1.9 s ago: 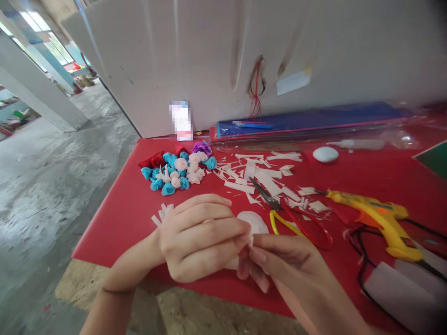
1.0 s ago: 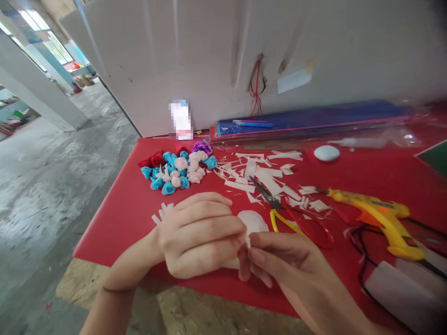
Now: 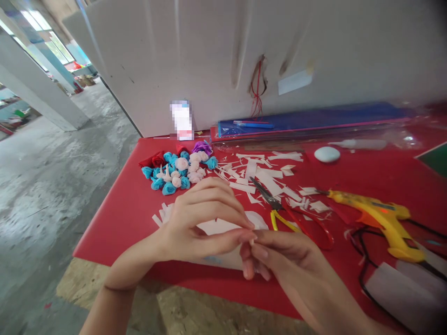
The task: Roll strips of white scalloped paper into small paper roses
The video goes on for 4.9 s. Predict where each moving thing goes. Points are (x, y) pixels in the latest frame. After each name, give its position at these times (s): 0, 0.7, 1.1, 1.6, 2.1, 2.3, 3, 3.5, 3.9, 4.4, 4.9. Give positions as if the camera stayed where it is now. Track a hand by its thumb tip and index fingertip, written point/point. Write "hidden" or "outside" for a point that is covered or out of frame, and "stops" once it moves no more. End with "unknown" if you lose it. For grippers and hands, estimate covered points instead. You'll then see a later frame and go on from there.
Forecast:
small white paper rosebud: (253, 240) (255, 224) (230, 260) (228, 268) (228, 268) (229, 269) (229, 255) (256, 233) (252, 244) (245, 233) (249, 225)
white scalloped paper petal: hidden (207, 225) (207, 225) (207, 225) (208, 223) (207, 219) (221, 222) (244, 221) (247, 233) (241, 225) (243, 217)
left hand: (257, 233)/(249, 233) (231, 204)/(231, 205) (202, 215)/(206, 214) (205, 220)/(209, 221) (202, 217)/(206, 222) (200, 213)/(203, 217) (203, 220)/(220, 229) (243, 235)/(260, 231) (251, 253)/(260, 241) (247, 240)/(253, 236) (246, 231)/(257, 223)
right hand: (246, 243)/(242, 260) (247, 228)/(241, 238) (235, 254)/(232, 272) (239, 260)/(232, 274) (237, 263)/(232, 275) (238, 264)/(233, 276) (245, 246)/(230, 255) (253, 241)/(253, 272) (255, 256)/(261, 281) (243, 236)/(239, 257) (255, 225)/(246, 235)

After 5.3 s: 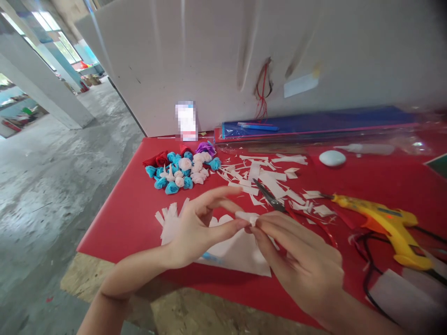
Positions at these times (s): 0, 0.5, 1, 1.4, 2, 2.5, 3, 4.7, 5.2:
small white paper rosebud: (253, 221) (253, 222) (252, 220) (253, 222) (255, 223) (251, 232) (247, 228) (249, 244) (249, 247)
white scalloped paper petal: (245, 217) (250, 219) (249, 218) (248, 219) (252, 222) (254, 224) (247, 224) (249, 242) (247, 244)
left hand: (247, 225)/(244, 193) (251, 224)/(254, 218) (251, 228)/(252, 223) (250, 225)/(252, 224) (246, 222)/(248, 219) (251, 232)/(254, 230) (247, 223)/(247, 229) unknown
right hand: (256, 223)/(249, 235) (257, 223)/(249, 235) (255, 220)/(246, 227) (251, 219)/(248, 227) (251, 226)/(249, 229) (244, 236)/(249, 245) (238, 242)/(244, 237) (253, 238)/(249, 257) (245, 246)/(252, 268)

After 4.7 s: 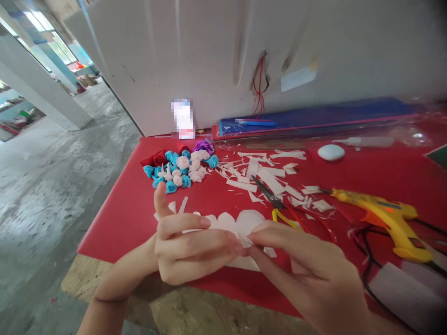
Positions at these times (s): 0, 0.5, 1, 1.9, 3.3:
right hand: (249, 236)/(245, 255) (242, 244)/(248, 266) (241, 241)/(245, 263) (255, 240)/(241, 235) (244, 233)/(245, 243)

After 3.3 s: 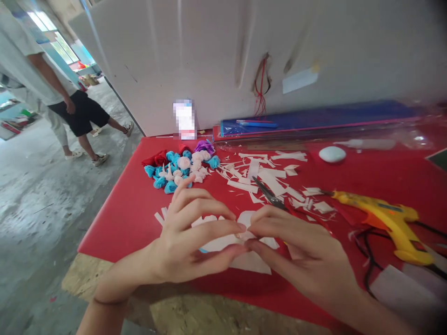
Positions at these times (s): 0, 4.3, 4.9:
left hand: (238, 238)/(241, 230) (224, 225)/(228, 228) (245, 238)/(242, 244)
right hand: (246, 234)/(247, 243) (245, 233)/(244, 242) (249, 238)/(245, 252)

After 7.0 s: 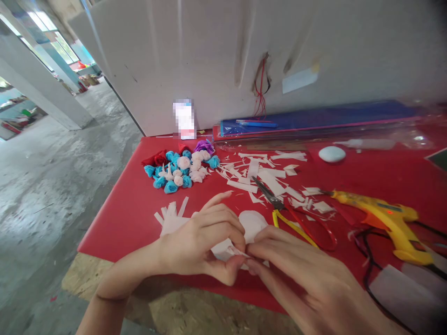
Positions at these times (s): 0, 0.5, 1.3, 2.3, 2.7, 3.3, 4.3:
small white paper rosebud: (242, 254) (240, 243) (245, 245) (247, 243) (246, 252) (246, 272) (244, 271)
white scalloped paper petal: (238, 252) (239, 242) hidden hidden hidden hidden hidden
left hand: (244, 253)/(241, 254) (242, 246)/(239, 246) (241, 251)/(240, 246) (240, 240)/(244, 241) (243, 233)/(236, 255) (247, 253)/(236, 276) (240, 267)/(237, 272)
right hand: (260, 248)/(242, 266) (267, 247)/(240, 254) (261, 241)/(243, 258) (252, 236)/(256, 266) (242, 243)/(257, 272) (245, 258)/(233, 277) (247, 263)/(262, 287)

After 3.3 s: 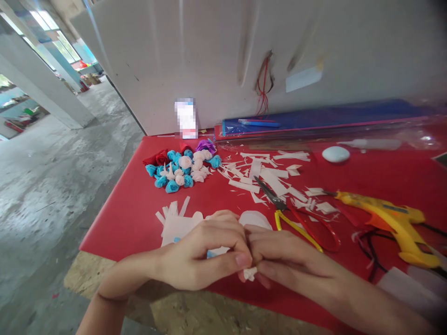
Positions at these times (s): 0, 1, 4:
small white paper rosebud: (250, 273) (247, 271) (245, 243)
left hand: (250, 253)/(239, 277) (243, 268)/(240, 272) unknown
right hand: (248, 259)/(236, 278) (250, 263)/(265, 288) (241, 243)/(244, 268)

